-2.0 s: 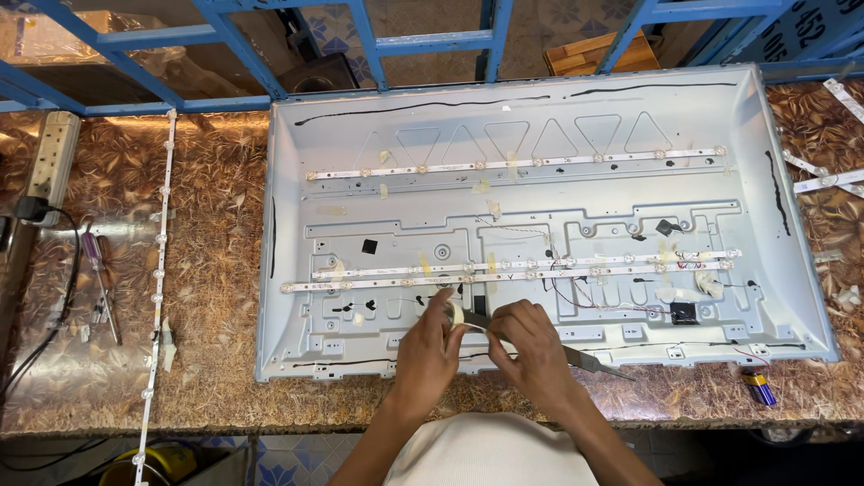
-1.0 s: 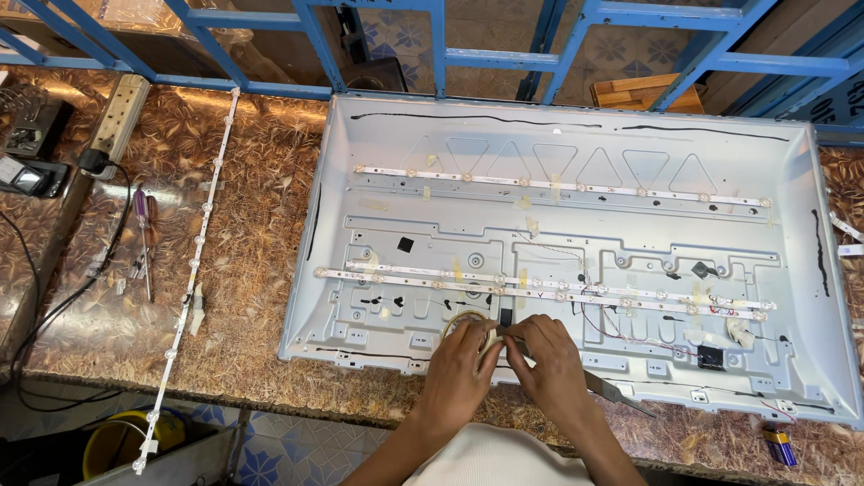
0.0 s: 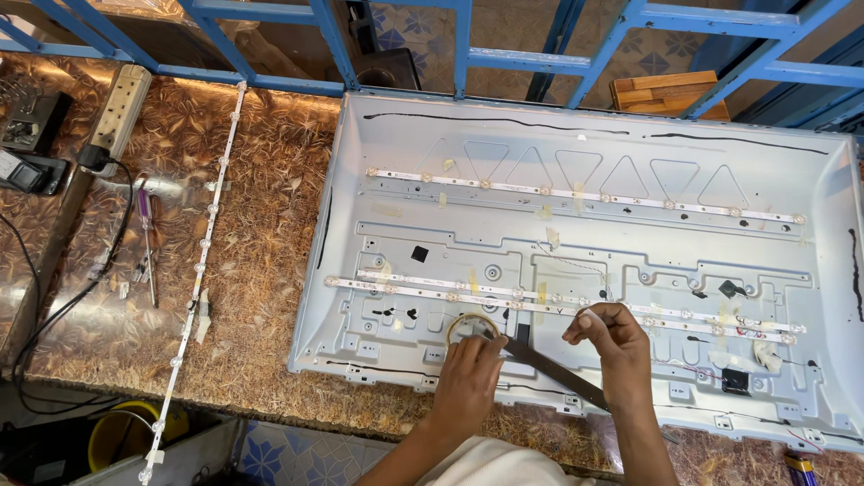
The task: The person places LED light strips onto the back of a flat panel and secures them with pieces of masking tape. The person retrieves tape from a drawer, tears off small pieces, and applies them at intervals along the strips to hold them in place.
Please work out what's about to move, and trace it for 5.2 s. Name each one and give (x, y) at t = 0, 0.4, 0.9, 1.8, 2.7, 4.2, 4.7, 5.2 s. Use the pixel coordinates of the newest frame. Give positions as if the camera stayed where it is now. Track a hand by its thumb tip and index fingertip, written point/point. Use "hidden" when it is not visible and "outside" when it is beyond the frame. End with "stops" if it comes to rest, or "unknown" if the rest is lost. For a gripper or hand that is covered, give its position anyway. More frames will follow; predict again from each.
small piece of masking tape: (585, 319) (560, 259) (489, 174) (483, 171) (404, 211) (371, 174) stops
left hand: (502, 367)/(505, 345) (427, 247)/(430, 243) (379, 174)/(381, 164) (383, 172)/(381, 170) (401, 210)/(401, 204) (368, 215)/(375, 182) stops
right hand: (584, 319)/(585, 320) (552, 273)/(560, 255) (489, 187)/(491, 164) (475, 170)/(479, 165) (415, 214)/(410, 197) (380, 170)/(377, 167) (379, 171)/(377, 164) (378, 160)/(380, 157)

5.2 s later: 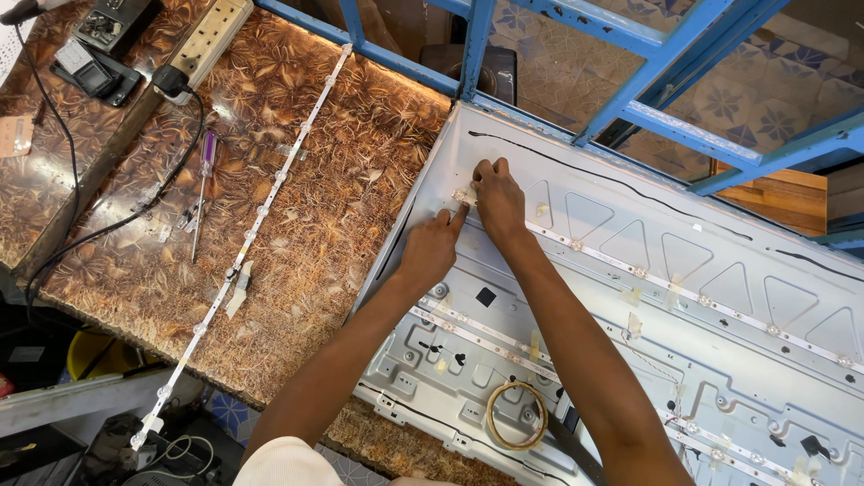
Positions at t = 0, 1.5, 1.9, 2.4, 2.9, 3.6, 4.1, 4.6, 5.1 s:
masking tape roll: (517, 416) (517, 416) (517, 416) (517, 416) (517, 416) (515, 421) (522, 429) (536, 457) (547, 474)
long dark metal blade: (598, 472) (598, 472) (598, 472) (598, 472) (598, 472) outside outside outside outside
left hand: (445, 238)/(464, 207) (447, 229)/(458, 214) (449, 231)/(457, 220) (451, 230)/(459, 218) (452, 234)/(459, 223) (531, 424)/(517, 432) outside/(566, 463) outside outside
right hand: (475, 183)/(479, 180) (470, 202)/(473, 196) (467, 199)/(474, 198) (492, 222)/(485, 212) (602, 402)/(580, 393) (543, 470)/(551, 461) outside outside outside

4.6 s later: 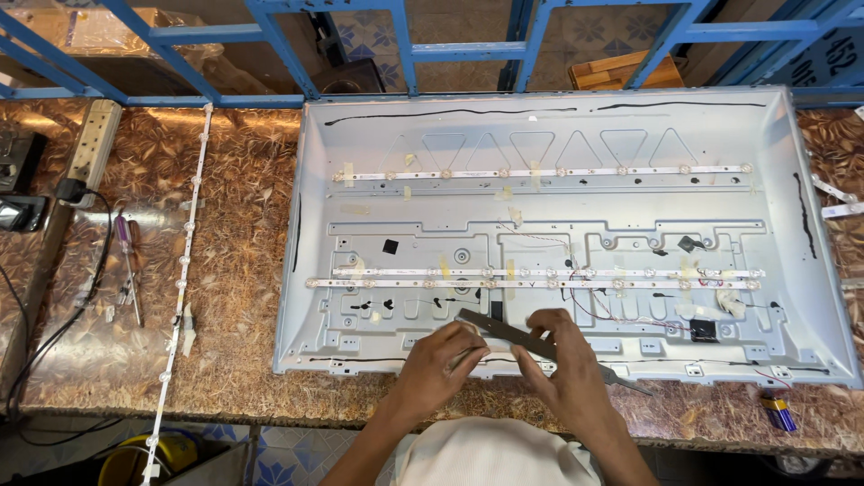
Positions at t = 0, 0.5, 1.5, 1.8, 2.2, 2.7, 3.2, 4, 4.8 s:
masking tape roll: (463, 343) (475, 352) (480, 335) (474, 331) (459, 327) (445, 329) (450, 325) (429, 325) (419, 323)
small piece of masking tape: hidden hidden hidden hidden hidden hidden (486, 329) (486, 218) (429, 161)
left hand: (487, 355)/(487, 350) (505, 361)/(502, 349) (514, 367)/(512, 356) (503, 362)/(503, 359) (483, 339)/(482, 320) (471, 334)/(473, 324) (474, 345)/(479, 327) (436, 280)/(430, 262) (431, 203)/(414, 178)
right hand: (514, 355)/(526, 330) (514, 357)/(514, 352) (520, 352)/(523, 350) (514, 344)/(516, 346) (494, 332)/(496, 330) (480, 334)/(479, 305) (497, 319)/(494, 323) (478, 216)/(490, 179) (426, 158)/(426, 151)

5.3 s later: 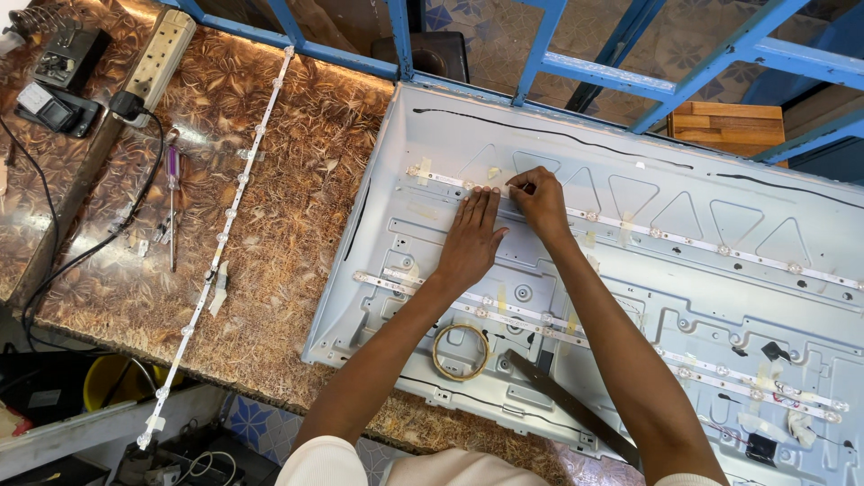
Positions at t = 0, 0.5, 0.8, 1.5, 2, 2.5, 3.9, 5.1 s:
masking tape roll: (460, 351) (460, 351) (460, 351) (460, 351) (460, 351) (460, 351) (460, 351) (515, 384)
long dark metal blade: (586, 418) (586, 418) (586, 418) (586, 418) (586, 418) (586, 418) (593, 418) (622, 443)
left hand: (508, 228)/(498, 191) (508, 229)/(505, 200) (510, 229)/(505, 201) (509, 230)/(501, 201) (505, 229)/(498, 205) (484, 217)/(474, 186) (494, 270)/(488, 259) (550, 413)/(555, 402)
right hand: (510, 190)/(509, 187) (510, 189)/(509, 186) (511, 186)/(516, 172) (506, 194)/(510, 195) (499, 195)/(499, 191) (517, 221)/(505, 200) (500, 366)/(500, 363) (562, 422)/(567, 392)

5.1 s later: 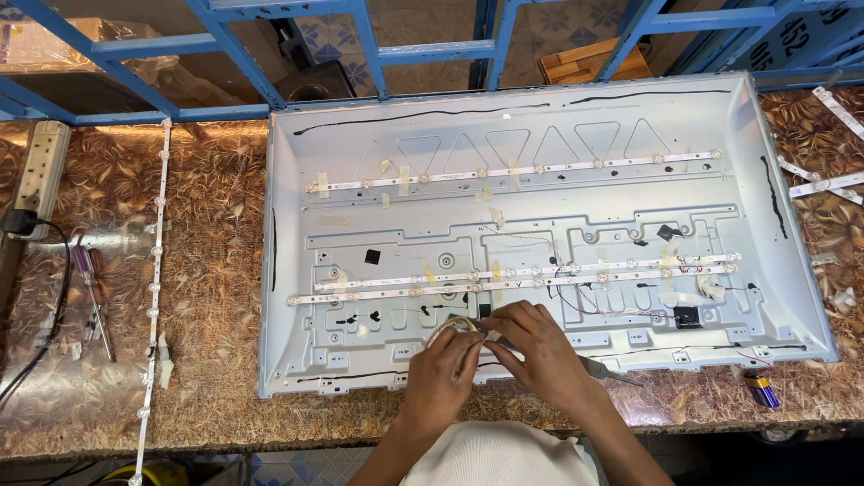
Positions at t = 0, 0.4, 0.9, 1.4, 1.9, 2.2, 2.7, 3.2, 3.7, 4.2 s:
masking tape roll: (455, 339) (444, 338) (449, 331) (457, 340) (448, 338) (448, 340) (446, 336) (435, 325) (432, 331) (432, 331)
long dark metal blade: (564, 355) (561, 358) (562, 359) (555, 355) (555, 353) (553, 355) (545, 356) stops
small piece of masking tape: hidden hidden hidden hidden hidden hidden (532, 292) (503, 192) (488, 156) (463, 167)
left hand: (479, 347)/(481, 336) (479, 346)/(478, 338) (484, 345)/(484, 327) (486, 344)/(484, 347) (486, 349)/(485, 344) (486, 349)/(484, 345) (480, 356)/(483, 340) (474, 319)/(458, 291) (469, 206)/(457, 180) (461, 206)/(456, 181)
right hand: (485, 348)/(481, 321) (486, 341)/(485, 338) (492, 335)/(493, 337) (499, 336)/(502, 336) (493, 342)/(494, 336) (493, 341)/(493, 338) (534, 288)/(532, 289) (505, 185)/(510, 162) (485, 154)/(485, 144) (467, 162)/(463, 155)

